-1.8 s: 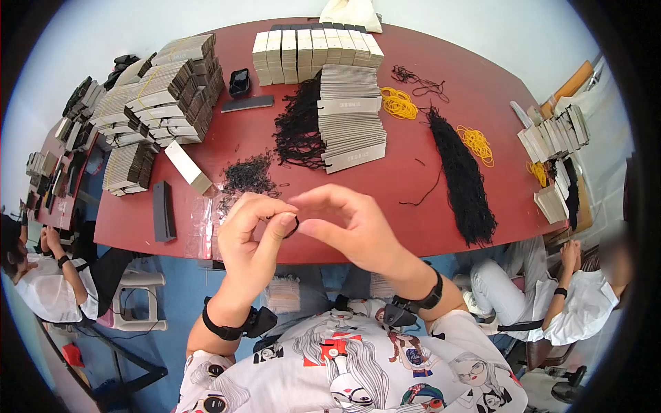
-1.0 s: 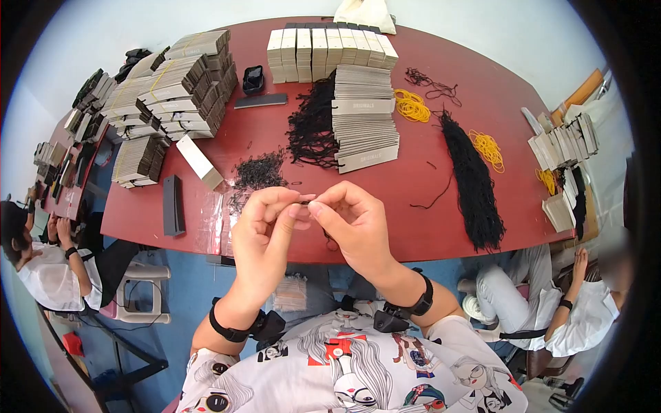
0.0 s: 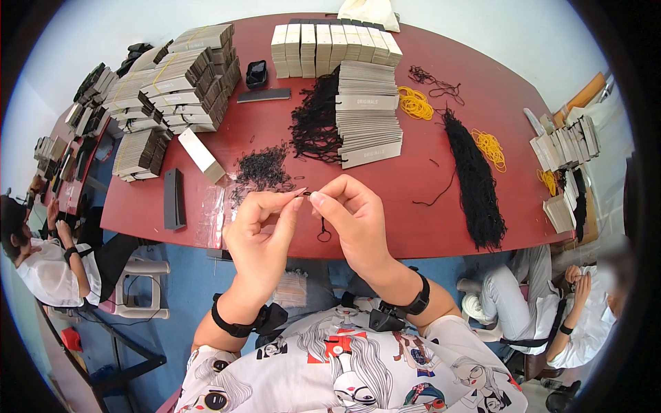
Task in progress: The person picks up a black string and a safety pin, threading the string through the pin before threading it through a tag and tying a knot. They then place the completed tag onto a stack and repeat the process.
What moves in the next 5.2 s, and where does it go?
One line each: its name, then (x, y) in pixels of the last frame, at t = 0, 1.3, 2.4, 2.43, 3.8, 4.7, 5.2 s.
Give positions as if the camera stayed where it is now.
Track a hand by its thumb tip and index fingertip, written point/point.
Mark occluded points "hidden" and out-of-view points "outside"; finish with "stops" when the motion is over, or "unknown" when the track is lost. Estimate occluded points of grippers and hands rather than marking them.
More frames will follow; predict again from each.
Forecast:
black string: (322, 221) (329, 206) (319, 211) (319, 211) (307, 204) (289, 216) (260, 221)
left hand: (294, 203)/(289, 199) (300, 194)/(298, 194) (315, 211)/(316, 203) (314, 210)/(315, 203) (296, 203)/(302, 200) (306, 218)/(305, 203) (275, 218)/(274, 209)
right hand: (316, 198)/(318, 202) (326, 191)/(329, 183) (330, 216)/(333, 210) (331, 215)/(333, 209) (331, 206)/(333, 195) (332, 206)/(332, 202) (306, 221)/(300, 175)

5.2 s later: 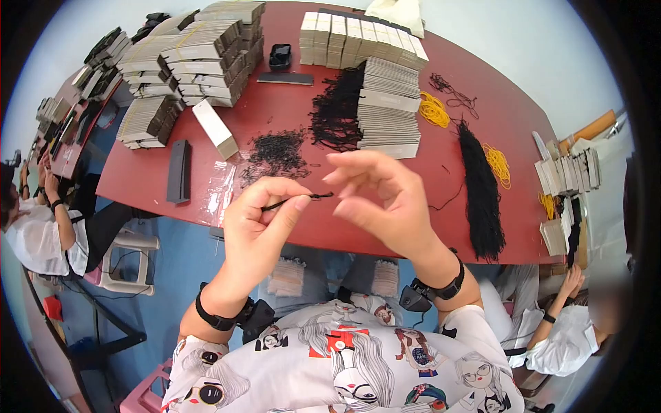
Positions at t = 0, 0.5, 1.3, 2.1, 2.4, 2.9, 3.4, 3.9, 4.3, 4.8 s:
black string: (285, 202) (172, 273) (161, 277) (209, 260) (207, 260) (218, 246) (222, 250) (222, 255) (216, 266) (262, 250)
white paper tag: hidden hidden (206, 239) (223, 259) (223, 255) (230, 248) (232, 249) (234, 260) (230, 274) (251, 264)
left hand: (301, 201)/(302, 192) (165, 275)/(174, 268) (161, 282)/(159, 274) (208, 262)/(208, 260) (209, 259)/(208, 259) (218, 242)/(217, 238) (220, 252)/(220, 252) (221, 260)/(225, 256) (209, 270)/(216, 262) (238, 261)/(241, 255)
right hand: (338, 208)/(336, 160) (245, 230)/(245, 225) (231, 253)/(231, 238) (247, 267)/(247, 257) (247, 265)/(248, 254) (251, 259)/(246, 242) (250, 260)/(255, 251) (236, 272)/(232, 262) (254, 280)/(247, 268) (253, 262)/(251, 245)

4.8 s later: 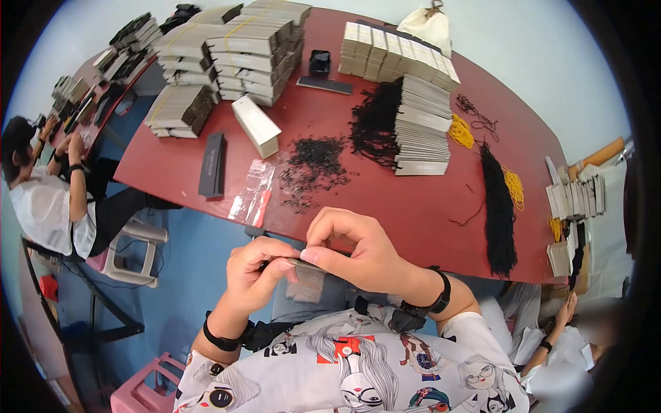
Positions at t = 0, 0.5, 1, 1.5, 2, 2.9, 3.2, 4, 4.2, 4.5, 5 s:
black string: (309, 250) (391, 227) (390, 210) (396, 207) (392, 205) (365, 164) stops
black string: (470, 219) (470, 219) (470, 219) (470, 219) (470, 219) (470, 219) (470, 219) (470, 219) (470, 219) (470, 219) (453, 217)
white paper tag: (308, 265) (402, 225) (426, 212) (426, 245) (419, 266) (424, 172) (428, 172) (415, 169) (414, 168) (421, 170) (421, 170)
left hand: (288, 261)/(291, 256) (372, 216)/(369, 203) (387, 215)/(384, 181) (401, 235)/(410, 197) (410, 244)/(424, 223) (338, 146)/(329, 123) (344, 188)/(346, 178) (334, 180)/(337, 174) (334, 179)/(335, 172) (331, 177)/(332, 172) (327, 172)/(329, 169)
right hand: (310, 263)/(308, 246) (467, 193)/(462, 182) (417, 221)/(422, 179) (423, 216)/(426, 181) (439, 148)/(449, 117) (429, 174)/(438, 166) (452, 183)/(462, 174) (420, 173)/(426, 160) (421, 169)/(427, 157) (461, 188)/(468, 182) (534, 150)/(533, 151)

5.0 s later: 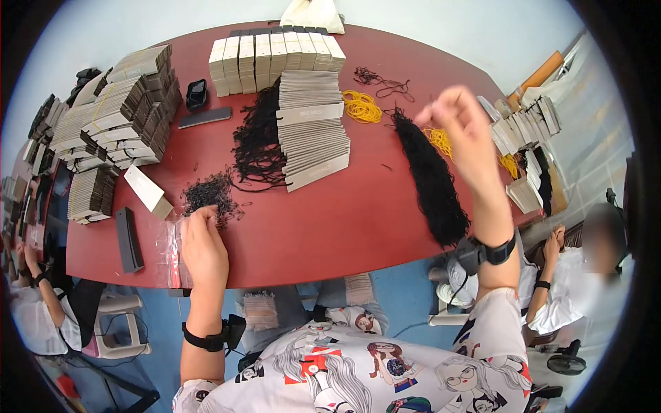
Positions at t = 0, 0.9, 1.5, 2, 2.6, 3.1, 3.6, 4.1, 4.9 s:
black string: (351, 226) (306, 228) (338, 219) (278, 265) (271, 248) (279, 252) (279, 260) (282, 265) (270, 231)
small black safety pin: hidden hidden hidden hidden (250, 251) (260, 248) (263, 249) hidden hidden
left hand: (211, 218)/(212, 215) (210, 231)/(209, 228) (219, 240)/(223, 237) (270, 274)/(266, 265) (251, 259)/(254, 244) (253, 257)/(254, 238) (258, 263)/(246, 239) (258, 255)/(260, 247) (252, 251)/(247, 246)
right hand: (436, 106)/(435, 109) (328, 218)/(329, 214) (283, 250)/(285, 243) (275, 270)/(272, 268) (276, 257)/(275, 252) (273, 258)/(277, 252) (273, 252)/(275, 248) (273, 260)/(272, 251) (270, 239)/(271, 242)

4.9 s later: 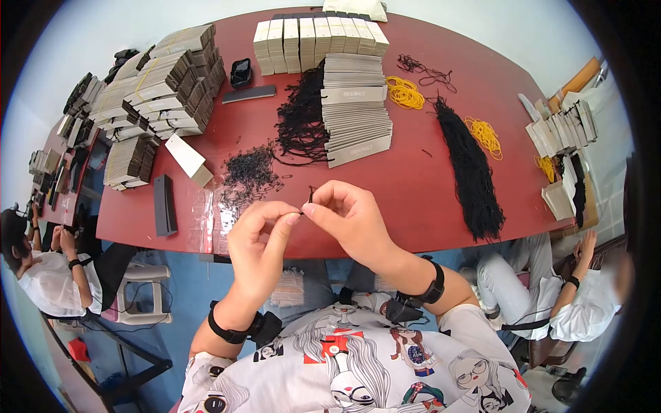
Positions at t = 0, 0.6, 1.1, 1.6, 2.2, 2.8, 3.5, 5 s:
black string: (309, 201) (305, 222) (305, 213) (301, 227) (298, 213) (304, 208) (302, 213) (178, 306)
left hand: (289, 216)/(285, 211) (302, 227)/(299, 219) (303, 219)/(297, 214) (291, 221)/(289, 218) (288, 216)/(287, 212) (293, 211)/(296, 208) (295, 213)/(297, 210) (173, 301)/(173, 291)
right hand: (308, 205)/(309, 209) (312, 225)/(316, 219) (315, 219)/(322, 214) (310, 225)/(307, 219) (304, 211)/(303, 205) (313, 207)/(311, 206) (320, 218)/(319, 210) (173, 163)/(186, 147)

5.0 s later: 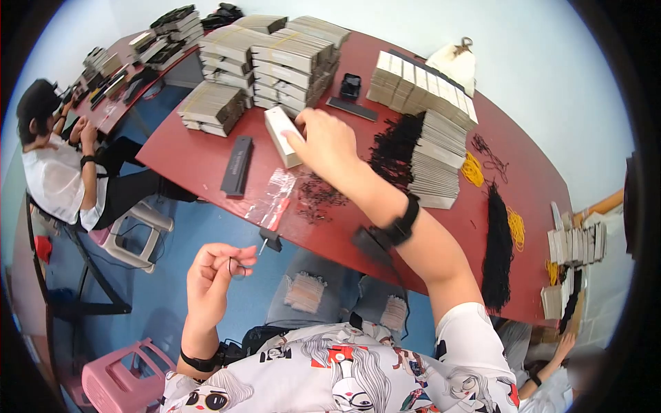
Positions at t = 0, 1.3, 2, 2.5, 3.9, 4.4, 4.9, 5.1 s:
black string: (237, 268) (254, 257) (260, 248) (261, 249) (253, 263) (332, 251) (424, 225) (417, 220)
white paper tag: hidden (272, 258) (278, 250) (277, 250) (268, 275) (343, 265) (432, 214) (430, 251)
left hand: (234, 262)/(237, 251) (252, 262)/(255, 260) (262, 247)/(262, 244) (261, 249)/(259, 246) (244, 267)/(250, 265) (320, 255)/(324, 250) (383, 216)/(394, 211) (395, 213)/(402, 208)
right hand: (288, 134)/(305, 127) (287, 271)/(292, 264) (291, 264)/(292, 244) (290, 264)/(289, 250) (284, 285)/(288, 277) (351, 244)/(345, 249) (464, 222)/(462, 210) (429, 240)/(438, 219)

